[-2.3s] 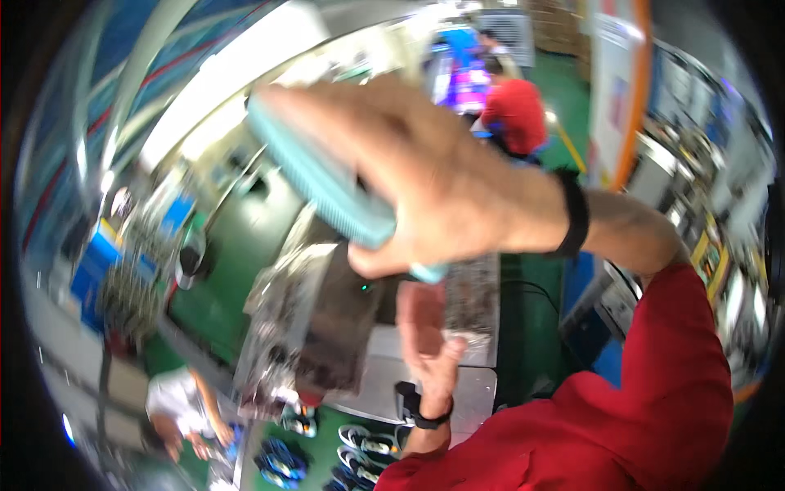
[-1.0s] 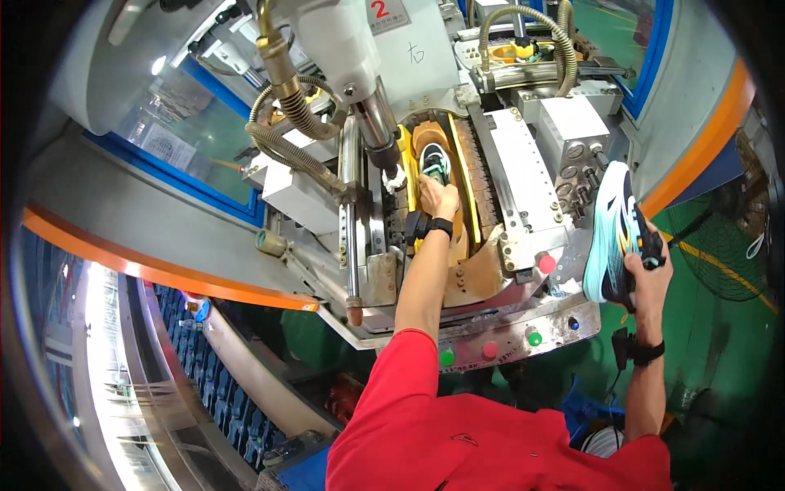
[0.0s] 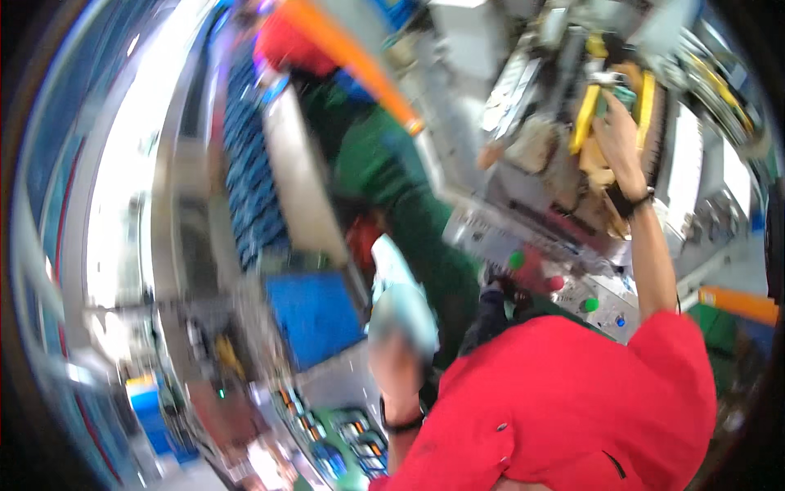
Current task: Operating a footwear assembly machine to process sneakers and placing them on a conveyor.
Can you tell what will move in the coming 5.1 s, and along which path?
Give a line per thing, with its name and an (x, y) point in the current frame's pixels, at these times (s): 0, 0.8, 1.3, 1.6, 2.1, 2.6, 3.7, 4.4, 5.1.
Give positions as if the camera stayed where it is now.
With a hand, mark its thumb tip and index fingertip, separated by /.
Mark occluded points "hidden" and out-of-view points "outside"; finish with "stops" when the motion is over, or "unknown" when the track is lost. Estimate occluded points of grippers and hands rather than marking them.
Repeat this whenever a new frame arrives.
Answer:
black and mint sneaker: (617, 93) (602, 163) hidden hidden hidden hidden hidden hidden hidden
black and mint sneaker: (402, 301) (363, 404) (344, 411) stops
black and mint sneaker: hidden (170, 418) (170, 418) (173, 416) (178, 413) (171, 400) (605, 270) (715, 275) (609, 120)
black and mint sneaker: hidden hidden hidden hidden hidden hidden (680, 187) (618, 102) (411, 229)
left hand: (404, 340)/(400, 329) (371, 405)/(373, 405) (353, 396)/(349, 410) (352, 401)/(354, 411) (358, 399)/(357, 410) (354, 388)/(355, 385) (575, 281)/(565, 234) (612, 124)/(594, 100) (383, 285)/(383, 265)
right hand: (600, 113)/(605, 95) (398, 199)/(393, 192) (159, 384)/(154, 391) unknown

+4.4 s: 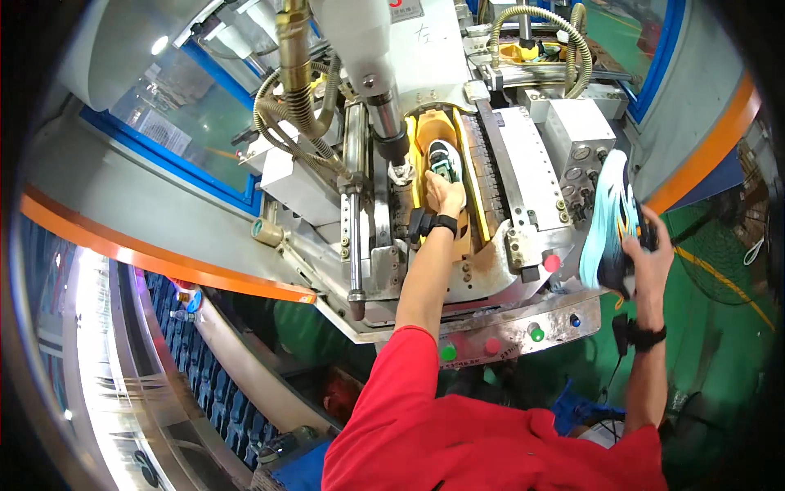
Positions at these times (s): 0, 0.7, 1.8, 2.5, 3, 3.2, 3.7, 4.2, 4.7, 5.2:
black and mint sneaker: (616, 225) (449, 180) (435, 183) (435, 183) hidden hidden hidden hidden hidden hidden
black and mint sneaker: (443, 164) (322, 395) (375, 439) outside outside outside outside outside stops
black and mint sneaker: outside outside outside outside outside outside outside hidden outside (373, 438)
left hand: (453, 183)/(428, 174) (344, 436)/(338, 422) (378, 452)/(382, 445) (413, 458)/(408, 452) outside outside outside outside outside (390, 439)/(358, 410)
right hand: (630, 240)/(642, 211) (445, 161)/(450, 145) (429, 117)/(442, 91) (374, 62)/(377, 43) unknown

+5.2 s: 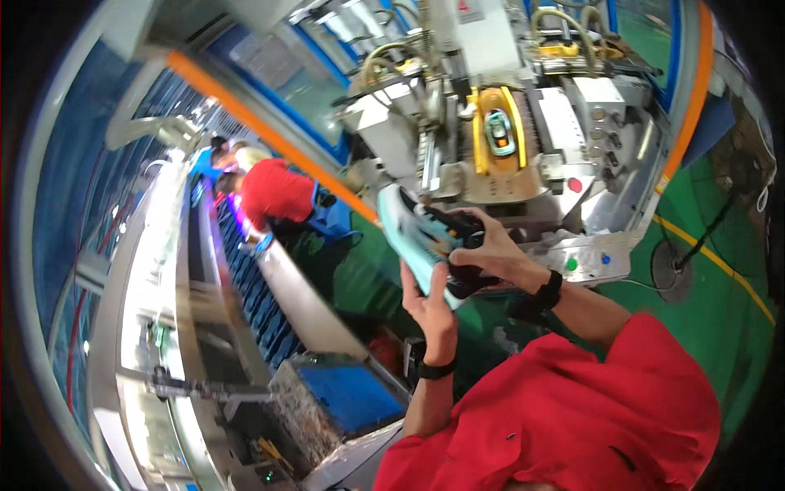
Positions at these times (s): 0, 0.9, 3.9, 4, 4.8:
black and mint sneaker: (429, 243) (602, 134) hidden hidden hidden
black and mint sneaker: (498, 131) (496, 127) outside outside hidden
black and mint sneaker: hidden hidden outside outside (344, 320)
left hand: (440, 267)/(418, 247) (507, 142)/(496, 142) (421, 488)/outside (422, 489)/outside (377, 334)/(364, 311)
right hand: (457, 257)/(452, 216) (613, 133)/(620, 119) (207, 490)/outside (207, 488)/(199, 490) (391, 325)/(373, 278)

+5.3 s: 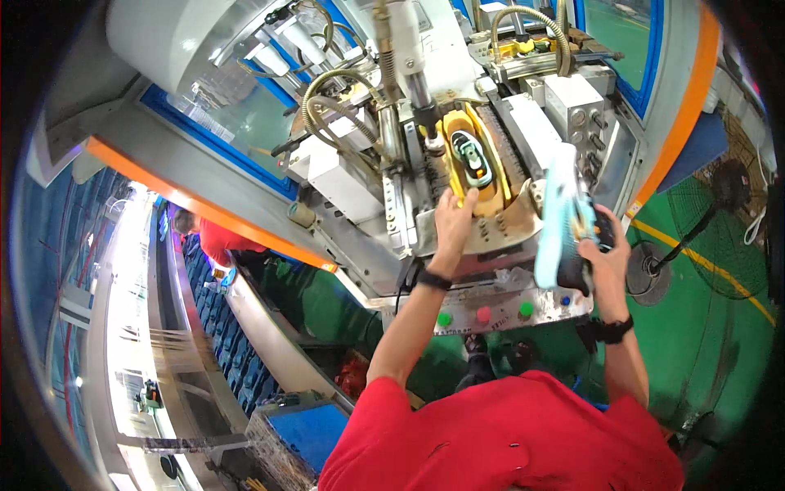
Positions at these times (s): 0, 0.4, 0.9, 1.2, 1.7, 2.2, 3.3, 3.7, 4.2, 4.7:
black and mint sneaker: (568, 221) (618, 201) (459, 147) (453, 155) (431, 176) (431, 176) hidden hidden hidden hidden
black and mint sneaker: (470, 157) (453, 148) (406, 248) (338, 344) (392, 405) (392, 481) outside stops
black and mint sneaker: hidden hidden hidden hidden (164, 434) (164, 434) (179, 449) (193, 473) (217, 465) (382, 301)
left hand: (472, 190)/(451, 187) (464, 163)/(443, 158) (394, 281)/(396, 268) (336, 375)/(334, 368) (405, 418)/(402, 414) (402, 487)/(404, 483) outside outside/(351, 487) (242, 481)/(229, 468) (391, 337)/(368, 303)
right hand: (582, 244)/(594, 209) (633, 217)/(647, 198) (463, 135)/(475, 127) (456, 150)/(465, 137) (437, 298)/(433, 295) (331, 321)/(325, 317) (167, 458)/(173, 457) outside/(184, 480) (217, 478)/(182, 465) (405, 325)/(404, 276)

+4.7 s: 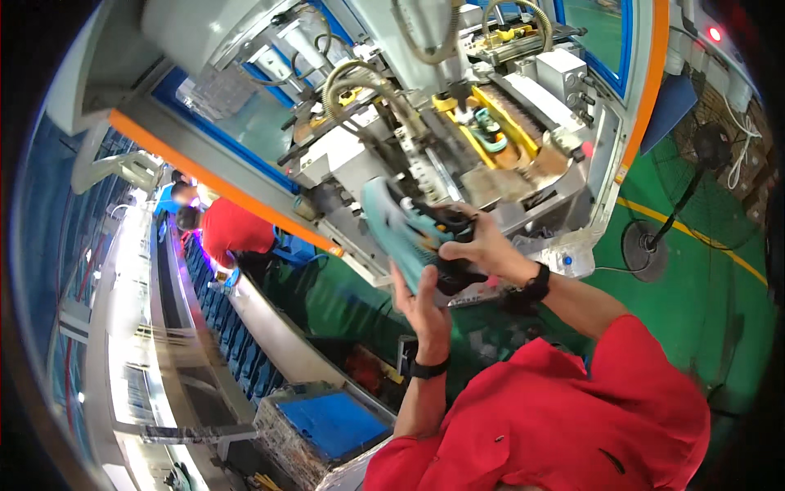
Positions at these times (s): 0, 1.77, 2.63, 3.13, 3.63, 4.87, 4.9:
black and mint sneaker: (487, 130) (384, 353) outside outside outside hidden hidden
black and mint sneaker: (417, 239) (444, 146) hidden hidden hidden hidden hidden
black and mint sneaker: outside outside outside hidden hidden (305, 386) (310, 368)
left hand: (430, 269)/(401, 247) (417, 378)/(416, 377) outside outside outside (295, 441)/(304, 398) (300, 416)/(311, 379)
right hand: (443, 253)/(436, 213) (447, 244)/(445, 241) (234, 403)/(220, 406) unknown

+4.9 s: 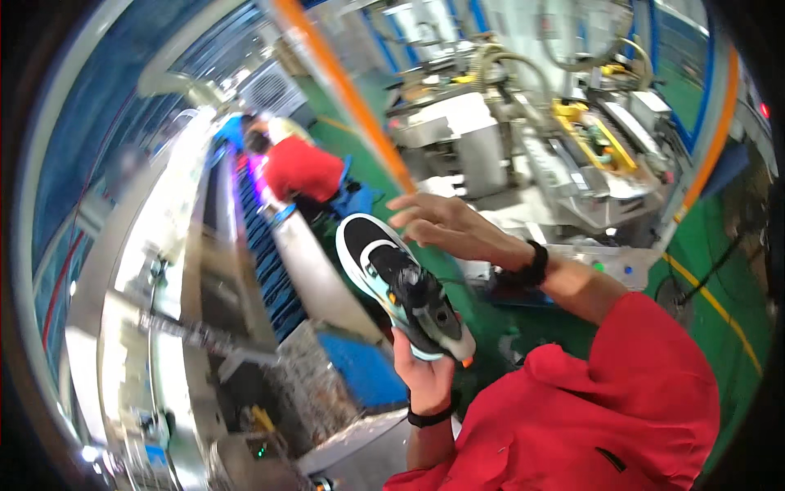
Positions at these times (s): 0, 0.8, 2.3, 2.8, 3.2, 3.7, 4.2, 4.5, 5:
black and mint sneaker: (595, 139) (570, 131) (496, 347) outside outside outside hidden hidden hidden
black and mint sneaker: (402, 288) (665, 168) (565, 149) hidden hidden hidden hidden hidden hidden
black and mint sneaker: outside outside outside outside outside outside outside (315, 425) (528, 215)
left hand: (390, 329)/(412, 293) (573, 158)/(551, 151) (500, 375)/(497, 372) (422, 484)/(426, 477) outside outside outside/(354, 479) (297, 447)/(335, 388) (530, 239)/(516, 223)
right hand: (408, 231)/(393, 207) (674, 188)/(681, 178) (531, 264)/(528, 262) (271, 308)/(264, 302) (170, 463)/(159, 452) outside/(172, 485) (183, 467)/(157, 450) (314, 403)/(288, 425) (546, 230)/(544, 199)

